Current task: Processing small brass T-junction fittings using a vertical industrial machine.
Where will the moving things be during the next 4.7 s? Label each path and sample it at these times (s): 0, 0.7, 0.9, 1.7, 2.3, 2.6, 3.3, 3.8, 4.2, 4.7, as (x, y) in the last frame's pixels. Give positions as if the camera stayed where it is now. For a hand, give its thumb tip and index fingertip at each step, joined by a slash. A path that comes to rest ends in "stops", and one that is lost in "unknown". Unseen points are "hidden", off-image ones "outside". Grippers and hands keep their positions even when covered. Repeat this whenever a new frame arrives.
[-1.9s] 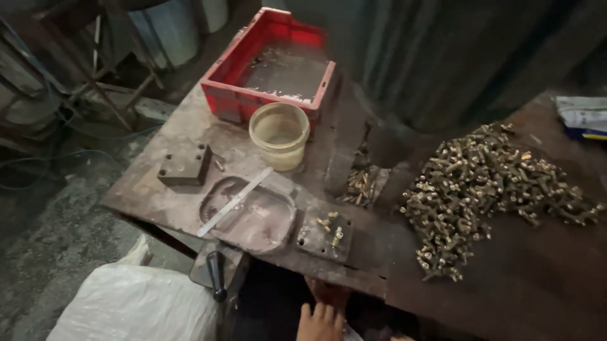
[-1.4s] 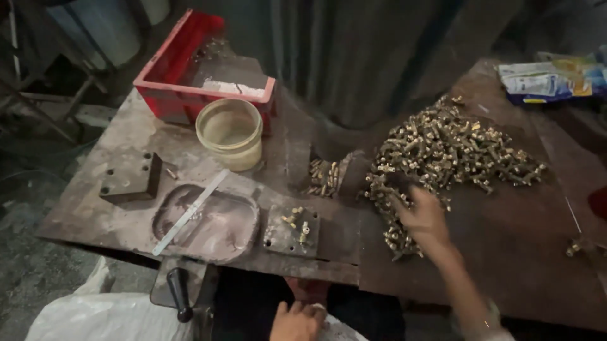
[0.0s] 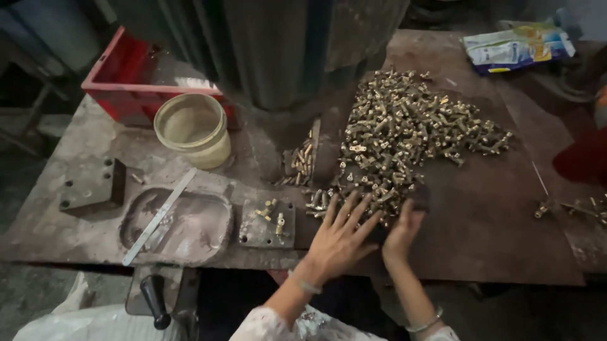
brass T-fitting: (280, 224) (280, 227) (280, 227) (298, 170) (292, 174) (293, 165) (297, 170) (292, 167) (298, 173) (306, 172)
small dark rag: (419, 197) (279, 219) (290, 217) (268, 164) (270, 157) (268, 160) (263, 173) (261, 166) (264, 161) (264, 158)
left hand: (371, 247)/(377, 214) (293, 308)/(294, 297) (287, 259)/(276, 239) (260, 259)/(249, 237) (327, 221)/(323, 210) (331, 236)/(326, 226) (276, 244)/(273, 233) (316, 224)/(314, 213) (189, 252)/(199, 234) (200, 247)/(202, 238)
right hand: (409, 205)/(411, 196) (291, 241)/(287, 238) (289, 235)/(283, 223) (263, 168)/(274, 176) (268, 162)/(275, 179) (265, 172)/(277, 178) (266, 173)/(279, 183) (259, 175)/(266, 184) (263, 160)/(266, 177) (263, 161)/(268, 176)

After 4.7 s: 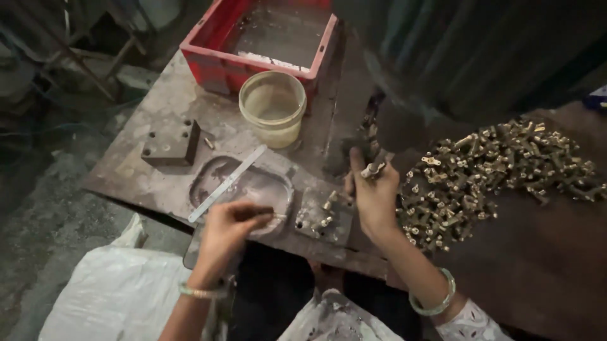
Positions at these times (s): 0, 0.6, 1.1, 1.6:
brass T-fitting: (330, 200) (330, 200) (326, 208) (322, 216)
brass T-fitting: (324, 224) (322, 220) (330, 223) (339, 226)
left hand: (266, 222)/(268, 213) (310, 241)/(310, 229) (336, 203)/(330, 191) (320, 221)/(313, 201)

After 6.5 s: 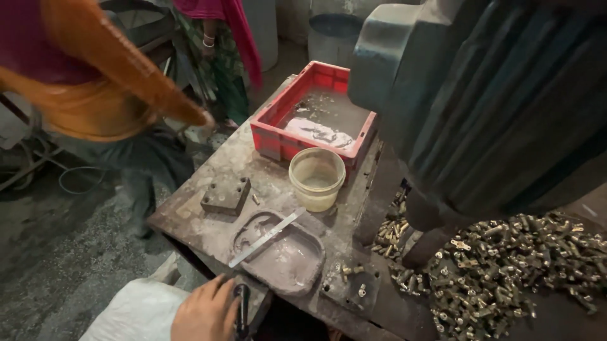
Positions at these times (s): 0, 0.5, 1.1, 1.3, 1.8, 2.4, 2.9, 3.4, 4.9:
brass T-fitting: (361, 291) (361, 291) (361, 291) (361, 291) (361, 291) (361, 291) (394, 269) (412, 253) (410, 249)
small dark rag: hidden hidden hidden (481, 298) (478, 331) (385, 287) (406, 275) (430, 266) (430, 256)
left hand: (237, 302)/(232, 276) (227, 299)/(222, 276) (237, 296)/(227, 272) (260, 295)/(248, 266) (327, 315)/(331, 290) (309, 303)/(312, 282) (392, 290)/(388, 267) (405, 312)/(411, 295) (377, 339)/(381, 331)

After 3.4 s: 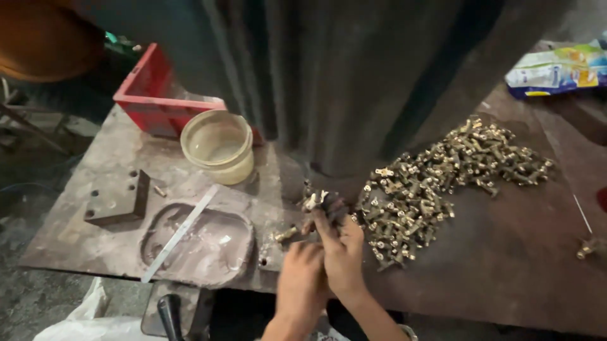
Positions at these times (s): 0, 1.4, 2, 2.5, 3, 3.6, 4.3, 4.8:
brass T-fitting: hidden (327, 286) (325, 282) (324, 279) (309, 266) (290, 250) stops
small dark rag: (332, 207) (333, 196) (336, 195) (339, 193) (337, 200) (333, 193) (329, 203) (326, 206)
left hand: (324, 258)/(325, 240) (320, 283)/(323, 274) unknown
right hand: (317, 213)/(312, 219) (320, 207)/(311, 204) (322, 203)/(313, 200) (326, 206)/(320, 202) (327, 216)/(317, 206) (321, 209)/(313, 203) (317, 209)/(307, 206) (311, 213)/(303, 209)

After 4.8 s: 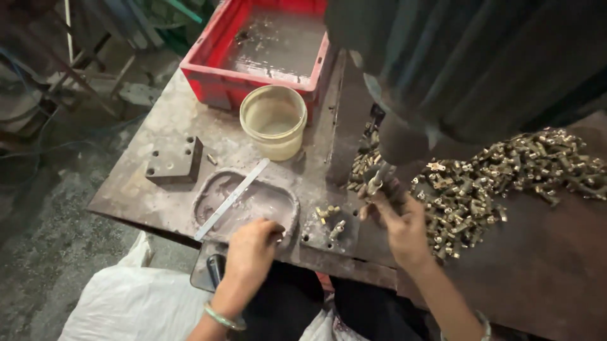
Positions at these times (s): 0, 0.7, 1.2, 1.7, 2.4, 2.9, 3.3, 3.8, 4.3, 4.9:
brass T-fitting: (327, 213) (327, 213) (327, 230) (327, 247) hidden hidden hidden hidden hidden hidden
brass T-fitting: (373, 182) (373, 184) (374, 181) (378, 180) (358, 207) (337, 213) stops
brass T-fitting: (336, 231) (334, 231) (345, 226) (345, 226) hidden hidden (367, 192) (374, 188) (377, 181) (379, 183)
small dark rag: (393, 189) (391, 193) (394, 189) (399, 187) (380, 205) (356, 226) (382, 201) (403, 187) stops
left hand: (277, 235)/(278, 227) (324, 252)/(323, 241) (330, 217)/(332, 201) (325, 254)/(319, 234) (323, 209)/(330, 200) (280, 167)/(270, 141) (369, 205)/(365, 184) (388, 253)/(393, 238) (422, 218)/(432, 211) (430, 267)/(419, 252)
right hand: (376, 193)/(367, 188) (378, 193)/(368, 188) (377, 194)/(367, 189) (383, 191)/(372, 187) (367, 216)/(362, 210) (372, 255)/(363, 247) (367, 210)/(363, 197) (384, 191)/(378, 189) (385, 197)/(377, 190) (390, 196)/(377, 189)

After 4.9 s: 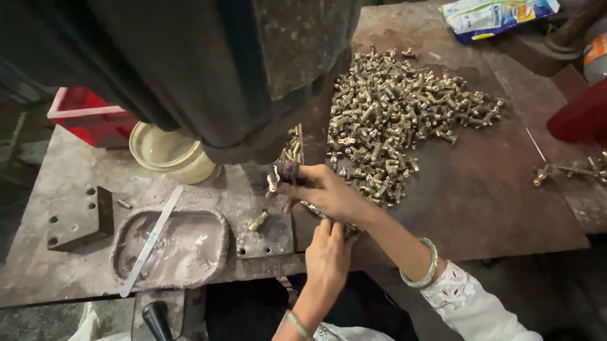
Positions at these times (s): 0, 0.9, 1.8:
left hand: (353, 240)/(341, 229) (280, 261)/(285, 223) (311, 213)/(310, 212)

